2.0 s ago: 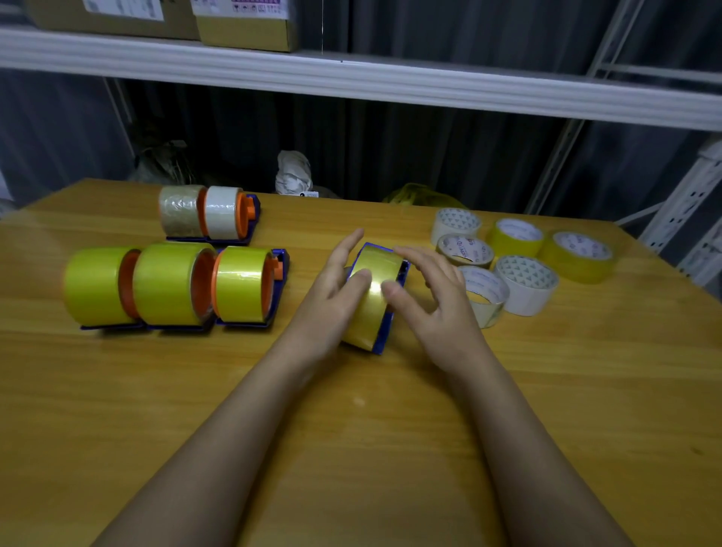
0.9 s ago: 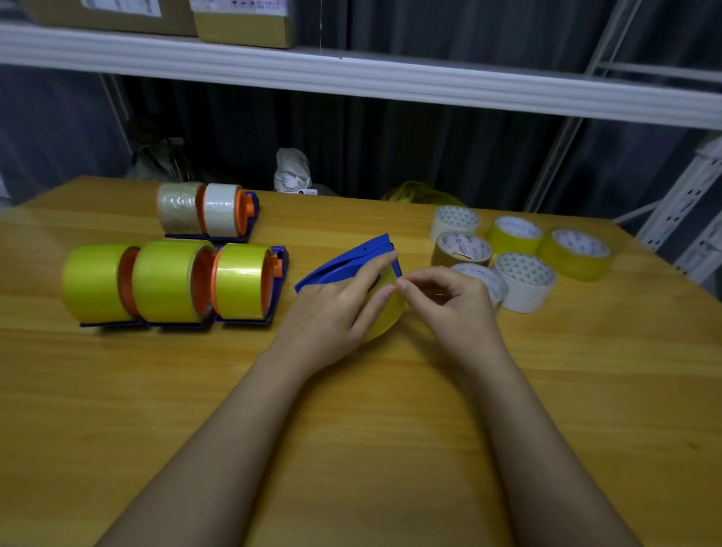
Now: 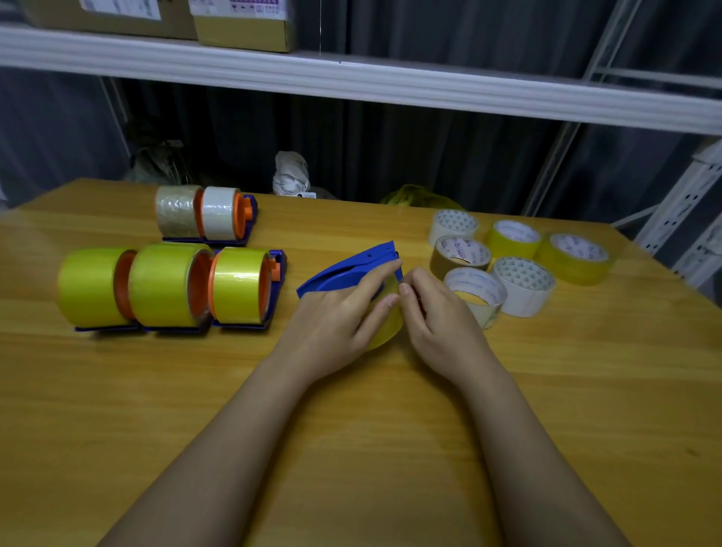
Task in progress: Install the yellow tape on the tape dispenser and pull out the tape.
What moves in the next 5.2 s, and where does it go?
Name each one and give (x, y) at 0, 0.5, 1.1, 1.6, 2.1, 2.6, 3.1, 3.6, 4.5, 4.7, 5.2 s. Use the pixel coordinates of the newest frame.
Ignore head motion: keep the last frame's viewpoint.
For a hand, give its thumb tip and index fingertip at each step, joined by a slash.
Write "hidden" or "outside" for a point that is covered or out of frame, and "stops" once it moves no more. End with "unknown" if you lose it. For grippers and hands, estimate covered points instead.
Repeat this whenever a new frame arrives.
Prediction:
left hand: (394, 292)/(394, 252) (396, 291)/(398, 247) (400, 296)/(393, 244) (390, 291)/(388, 246) (391, 284)/(388, 238) (368, 276)/(372, 227) (385, 274)/(383, 233) (402, 277)/(379, 247) (384, 274)/(372, 231) (389, 275)/(374, 237) (386, 267)/(375, 239)
right hand: (399, 285)/(403, 300) (402, 277)/(402, 289) (420, 269)/(417, 288) (427, 255)/(410, 282) (404, 275)/(400, 278) (387, 279)/(385, 281) (390, 274)/(388, 279) (399, 272)/(398, 275) (447, 249)/(441, 257) stops

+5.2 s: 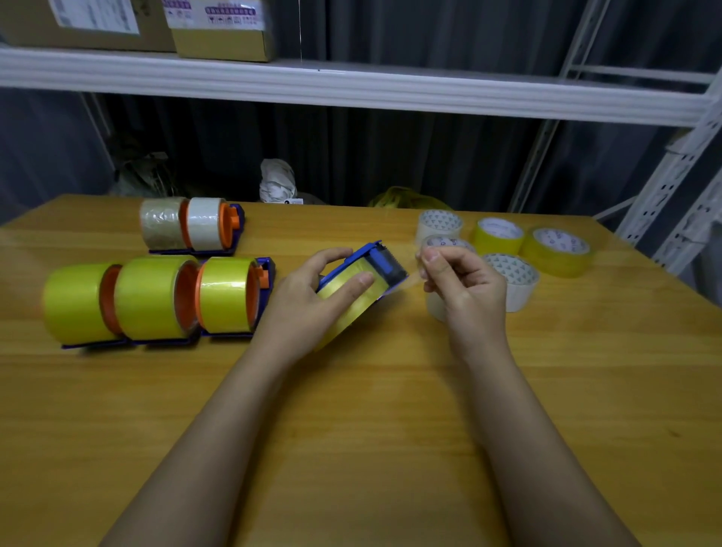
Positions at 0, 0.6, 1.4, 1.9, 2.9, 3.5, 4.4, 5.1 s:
blue dispenser with yellow tape: (353, 292) (360, 292) (356, 291) (360, 288) (366, 288) (363, 283) (359, 267) (367, 281)
left hand: (369, 270)/(358, 243) (378, 294)/(373, 244) (377, 289)/(361, 300) (380, 294)/(368, 292) (379, 290)/(362, 294) (380, 291)/(363, 295) (359, 276)/(354, 277) (367, 286)/(363, 287)
right hand: (426, 250)/(419, 254) (443, 253)/(435, 256) (442, 255)/(440, 262) (441, 259)/(437, 268) (441, 264)/(438, 274) (452, 259)/(448, 265) (450, 266)/(448, 273) (469, 259)/(468, 268)

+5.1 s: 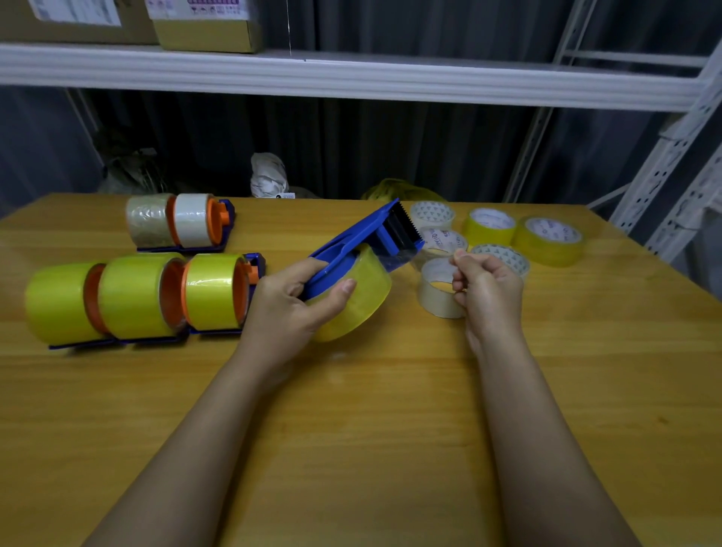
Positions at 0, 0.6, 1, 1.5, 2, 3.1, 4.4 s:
blue dispenser with yellow tape: (354, 274) (348, 275) (336, 273) (335, 259) (328, 275) (312, 375) (307, 374)
left hand: (352, 280)/(349, 280) (346, 266)/(344, 273) (322, 257)/(319, 278) (313, 240)/(316, 265) (306, 256)/(304, 281) (346, 313)/(298, 351) (350, 330)/(352, 331)
right hand: (457, 250)/(456, 259) (457, 247)/(459, 259) (491, 241)/(486, 239) (386, 271)/(356, 306) (402, 296)/(402, 302) (436, 371)/(449, 350) (413, 379)/(418, 358)

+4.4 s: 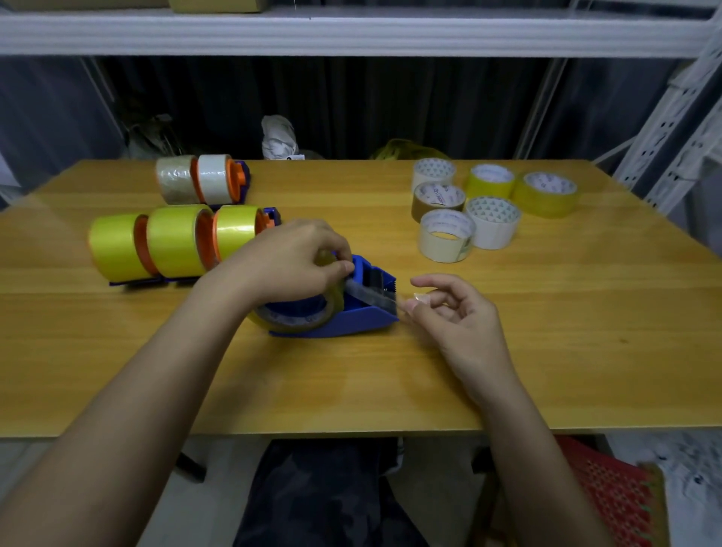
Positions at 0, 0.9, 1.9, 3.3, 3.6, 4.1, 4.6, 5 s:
left hand: (355, 261)/(356, 264) (357, 277)/(361, 284) (361, 281)/(361, 282) (350, 272)/(365, 256) (342, 273)/(361, 244) (361, 293)/(343, 243) (349, 300)/(341, 242) (350, 301)/(339, 241)
right hand: (406, 300)/(410, 283) (405, 300)/(412, 283) (407, 288)/(413, 268) (420, 291)/(430, 269) (417, 277)/(426, 268) (409, 260)/(415, 266) (410, 266)/(422, 268) (415, 270)/(419, 267)

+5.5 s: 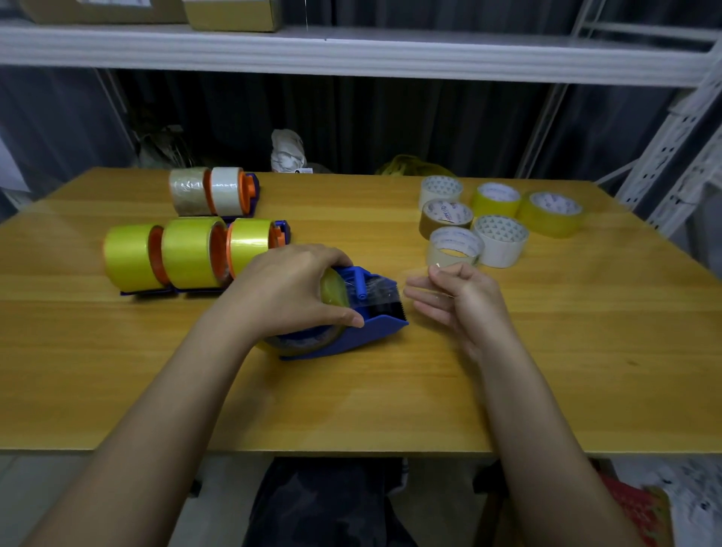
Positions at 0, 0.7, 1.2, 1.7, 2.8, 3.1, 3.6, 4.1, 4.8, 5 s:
blue dispenser with yellow tape: (329, 311) (328, 312) (326, 310) (329, 311) (342, 282) (331, 277) (347, 265) (347, 267) (361, 253) (356, 257)
left hand: (369, 320)/(355, 258) (369, 322)/(352, 250) (365, 317)/(345, 248) (369, 319)/(341, 249) (358, 275)/(327, 234) (344, 273)/(311, 228) (366, 272)/(332, 215) (367, 273)/(334, 215) (380, 253)/(342, 202) (375, 248)/(335, 207)
right hand: (427, 266)/(434, 275) (426, 275)/(425, 285) (421, 274)/(414, 290) (436, 265)/(424, 279) (446, 249)/(448, 247) (495, 238)/(498, 239) (425, 242)/(415, 259) (437, 243)/(438, 234) (412, 247)/(402, 241) (412, 241)/(394, 245)

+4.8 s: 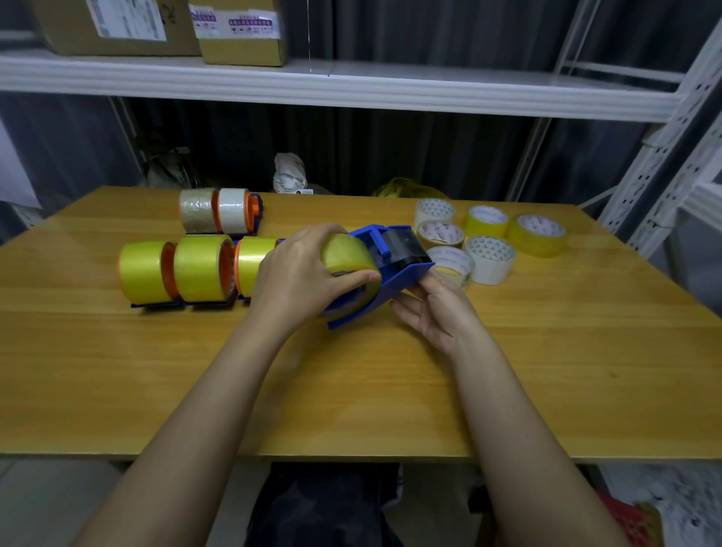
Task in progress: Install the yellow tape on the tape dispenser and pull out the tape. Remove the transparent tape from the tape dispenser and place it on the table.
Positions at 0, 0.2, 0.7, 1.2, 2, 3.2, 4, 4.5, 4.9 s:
blue dispenser with yellow tape: (361, 271) (356, 274) (354, 268) (351, 245) (344, 208) (282, 206) (269, 200) stops
orange and blue dispenser with transparent tape: (200, 212) (200, 212) (200, 212) (200, 212) (200, 212) (194, 210) (191, 209) (202, 110) (308, 171)
left hand: (379, 271)/(344, 224) (374, 266)/(337, 228) (361, 238)/(333, 222) (348, 208)/(323, 208) (328, 200)/(328, 184) (203, 178)/(202, 179) (181, 198)/(171, 194) (176, 103)/(180, 89) (293, 105)/(316, 116)
right hand: (408, 266)/(399, 260) (407, 260)/(391, 264) (418, 210)/(409, 201) (382, 245)/(387, 228) (330, 222)/(386, 190) (276, 170)/(303, 193) (262, 183)/(279, 173) (263, 150)/(268, 114) (322, 149)/(317, 101)

